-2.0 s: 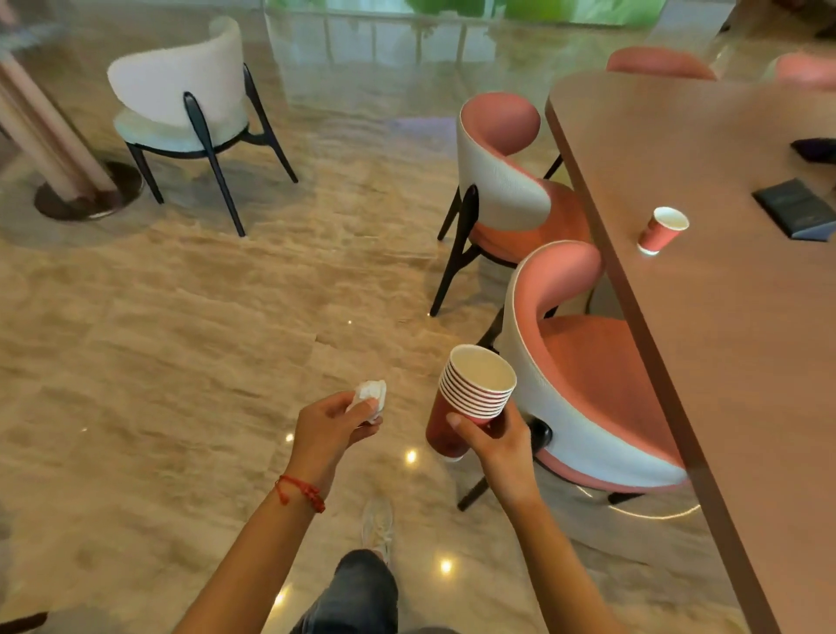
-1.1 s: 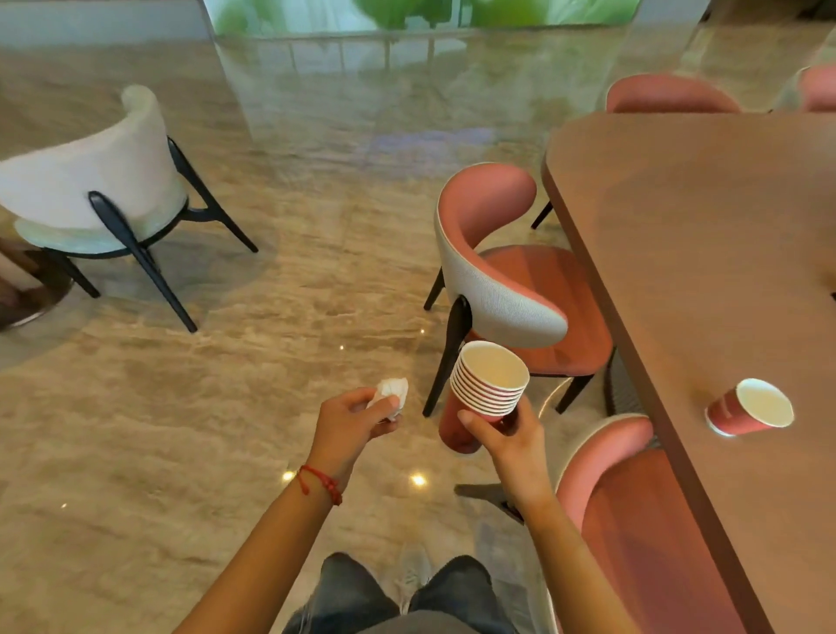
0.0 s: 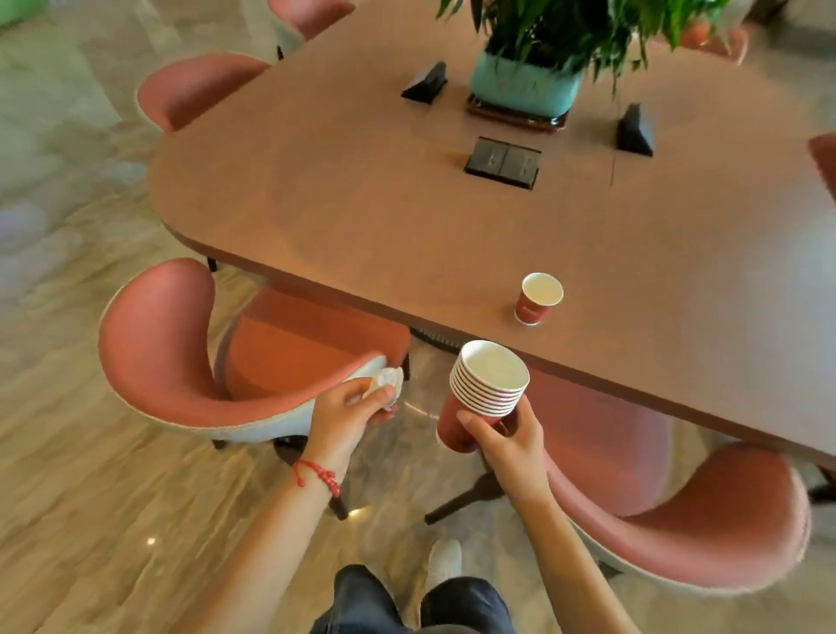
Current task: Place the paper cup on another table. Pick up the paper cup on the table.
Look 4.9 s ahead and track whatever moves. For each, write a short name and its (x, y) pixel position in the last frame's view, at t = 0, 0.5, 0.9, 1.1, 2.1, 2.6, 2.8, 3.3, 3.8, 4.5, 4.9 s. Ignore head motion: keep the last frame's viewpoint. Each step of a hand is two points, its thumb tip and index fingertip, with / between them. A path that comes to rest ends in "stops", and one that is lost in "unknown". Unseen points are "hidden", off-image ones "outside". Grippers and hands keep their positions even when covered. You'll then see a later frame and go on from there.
stack of red paper cups: (483, 390) (579, 347) (588, 299) (587, 274) (542, 306) (546, 301) (554, 299) (534, 331) (374, 391) outside outside
crumpled white tissue: (387, 384) (488, 335) (501, 301) (500, 285) (491, 292) (493, 288) (492, 293) (461, 347) (298, 462) outside outside
red paper cup: (538, 298) (538, 298) (538, 298) (538, 298) (528, 311) (523, 317) (529, 316) (516, 362) (375, 435) outside outside
left hand: (393, 389)/(397, 391) (494, 341)/(493, 338) (505, 306)/(507, 301) (505, 288)/(505, 285) (495, 294)/(495, 291) (495, 291)/(497, 287) (496, 297)/(497, 292) (465, 348)/(465, 346) (305, 459)/(304, 457) outside outside
right hand: (460, 418)/(485, 373) (550, 367)/(574, 340) (564, 315)/(585, 296) (561, 288)/(583, 273) (517, 313)/(550, 301) (519, 310)/(549, 296) (527, 312)/(552, 297) (512, 359)/(529, 329) (365, 436)/(365, 384) outside outside

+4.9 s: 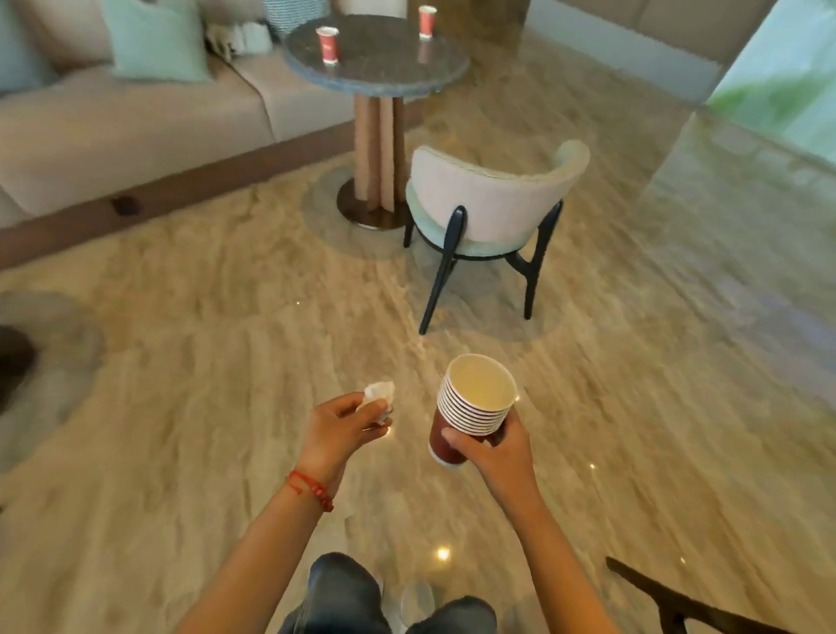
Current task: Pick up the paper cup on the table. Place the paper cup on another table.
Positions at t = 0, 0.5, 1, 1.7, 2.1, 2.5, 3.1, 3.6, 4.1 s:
stack of red paper cups: (474, 400) (342, 278) (314, 169) (311, 69) (304, 34) (321, 13) (337, 3) (331, 26) (336, 32)
crumpled white tissue: (379, 397) (264, 302) (243, 187) (258, 73) (257, 39) (282, 29) (294, 16) (298, 21) (301, 24)
red paper cup: (448, 442) (330, 317) (302, 202) (302, 96) (293, 58) (310, 34) (326, 21) hidden hidden
left hand: (383, 402)/(387, 407) (267, 304)/(273, 308) (247, 191)/(251, 191) (260, 77)/(262, 74) (259, 41)/(261, 41) (283, 29)/(284, 31) (296, 19)/(296, 15) (300, 24)/(300, 19) (302, 27)/(303, 24)
right hand: (439, 434)/(474, 387) (318, 302)/(344, 275) (293, 189)/(314, 168) (293, 74)/(315, 76) (287, 46)/(305, 34) (306, 22)/(323, 13) (322, 12)/(339, 3) (318, 35)/(335, 22) (320, 43)/(336, 29)

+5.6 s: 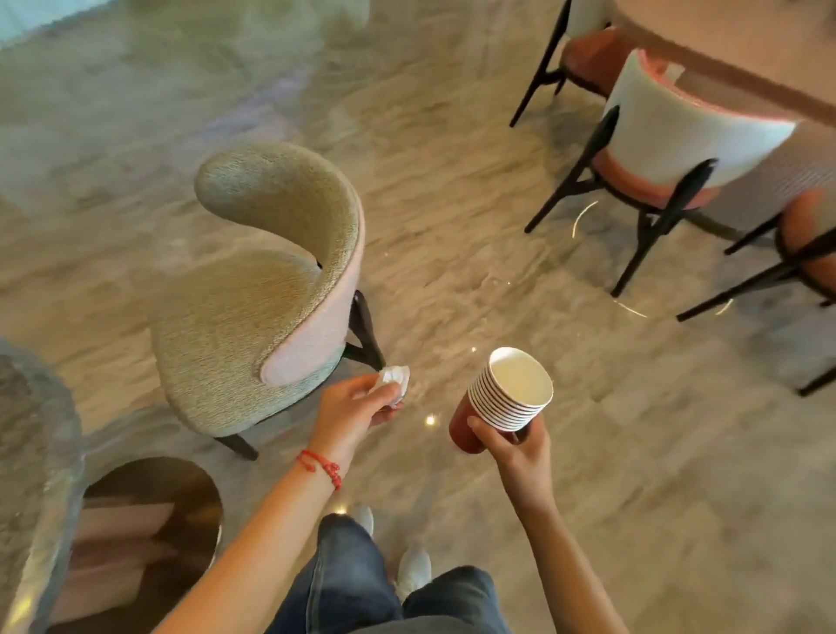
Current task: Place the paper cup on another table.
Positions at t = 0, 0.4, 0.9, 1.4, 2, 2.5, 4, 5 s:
stack of red paper cups: (507, 393) (578, 330) (597, 228) (602, 131) (474, 62) (414, 29) outside (73, 38)
crumpled white tissue: (395, 382) (486, 288) (524, 198) (532, 138) (425, 79) (375, 39) outside (87, 61)
red paper cup: (470, 429) (535, 354) (562, 248) (580, 155) (466, 87) (411, 52) outside (103, 51)
left hand: (397, 385)/(400, 381) (487, 294)/(493, 293) (527, 201)/(528, 201) (534, 140)/(536, 137) (426, 83)/(428, 78) (377, 41)/(377, 38) outside (89, 62)/(89, 59)
right hand: (469, 424)/(492, 396) (538, 348)/(564, 332) (565, 238)/(587, 231) (582, 145)/(595, 134) (466, 82)/(469, 68) (410, 44)/(411, 35) outside (95, 39)/(74, 49)

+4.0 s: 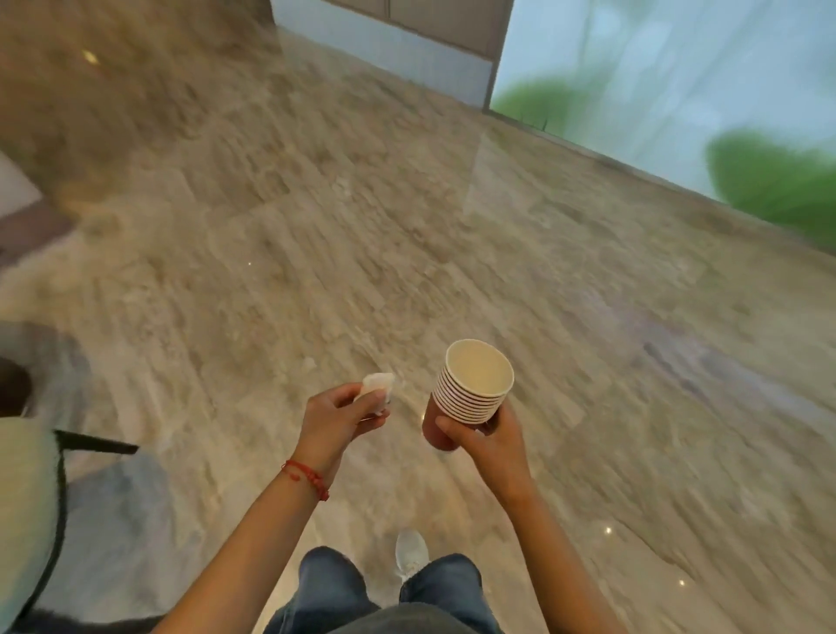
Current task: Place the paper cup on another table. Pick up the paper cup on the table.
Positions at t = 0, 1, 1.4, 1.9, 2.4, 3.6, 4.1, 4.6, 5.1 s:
stack of red paper cups: (470, 387) (185, 228) (106, 134) (25, 67) outside outside outside outside outside
crumpled white tissue: (378, 390) (96, 265) (19, 167) outside outside outside outside outside outside
red paper cup: (441, 427) (181, 266) (103, 167) (28, 94) outside outside outside hidden hidden
left hand: (381, 392)/(384, 389) (101, 267)/(103, 265) (27, 171)/(27, 167) outside outside outside outside outside outside
right hand: (436, 421)/(465, 381) (170, 256)/(187, 234) (88, 153)/(113, 147) (12, 79)/(31, 80) outside outside outside outside outside

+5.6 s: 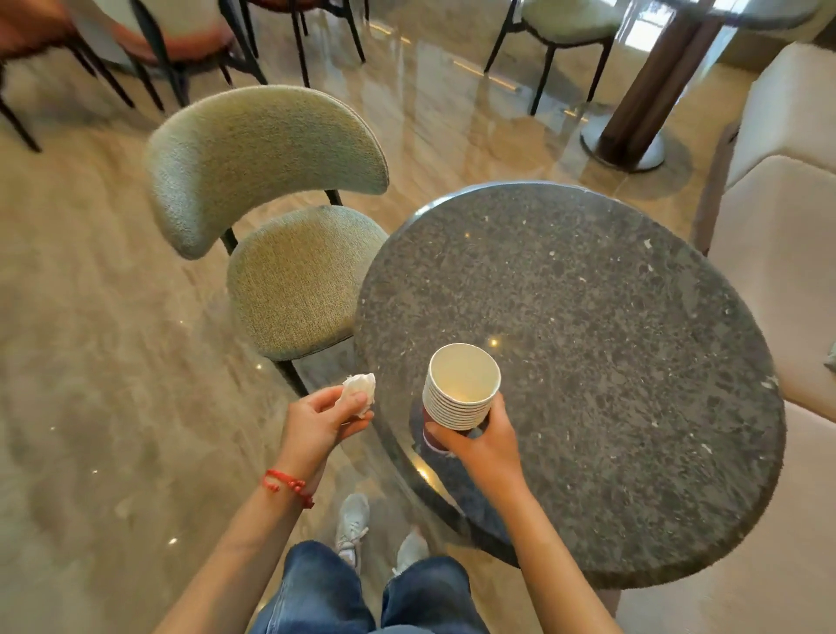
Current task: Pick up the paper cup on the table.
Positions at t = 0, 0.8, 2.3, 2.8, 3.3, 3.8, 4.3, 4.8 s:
stack of red paper cups: (460, 390) outside outside (69, 76) (188, 62) (248, 30) (336, 3) outside
crumpled white tissue: (359, 391) outside outside (32, 83) (148, 48) (216, 15) outside outside
red paper cup: (440, 435) (9, 431) outside (76, 114) (185, 93) (241, 58) (326, 30) (397, 12)
left hand: (364, 393)/(366, 386) outside outside (35, 86)/(36, 84) (148, 50)/(151, 50) (217, 16)/(219, 16) outside outside
right hand: (426, 429)/(462, 387) outside outside (45, 89)/(74, 83) (169, 72)/(187, 64) (229, 36)/(249, 32) (319, 10)/(334, 6) outside

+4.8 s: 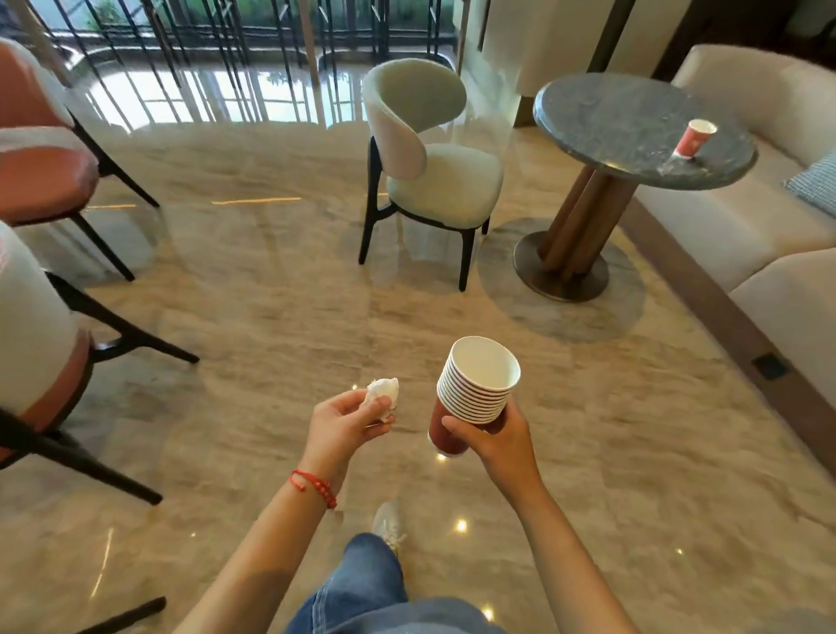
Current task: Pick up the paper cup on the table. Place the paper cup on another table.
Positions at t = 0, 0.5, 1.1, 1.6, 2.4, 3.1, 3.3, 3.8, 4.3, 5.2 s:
stack of red paper cups: (475, 386) (505, 241) (563, 166) (633, 147) (738, 119) (749, 94) (735, 97) (711, 120) (710, 130) (816, 166)
crumpled white tissue: (383, 395) (435, 230) (515, 152) (583, 120) (684, 107) (684, 99) (678, 103) (671, 108) (677, 109) (774, 153)
red paper cup: (448, 431) (480, 270) (539, 184) (599, 157) (708, 129) (721, 102) (712, 105) hidden hidden hidden
red paper cup: (694, 139) (694, 139) (694, 139) (694, 139) (694, 139) (694, 139) (694, 139) hidden hidden (772, 169)
left hand: (388, 399)/(391, 394) (438, 237)/(442, 231) (516, 155)/(519, 152) (584, 125)/(586, 123) (682, 112)/(688, 106) (684, 103)/(689, 99) (679, 106)/(682, 104) (671, 111)/(674, 109) (675, 112)/(680, 108) (768, 158)/(770, 152)
right hand: (444, 427)/(469, 392) (478, 263)/(499, 245) (538, 172)/(558, 172) (605, 141)/(625, 157) (714, 116)/(731, 128) (725, 91)/(743, 102) (709, 102)/(734, 99) (689, 121)/(715, 120) (684, 132)/(714, 129) (782, 152)/(812, 174)

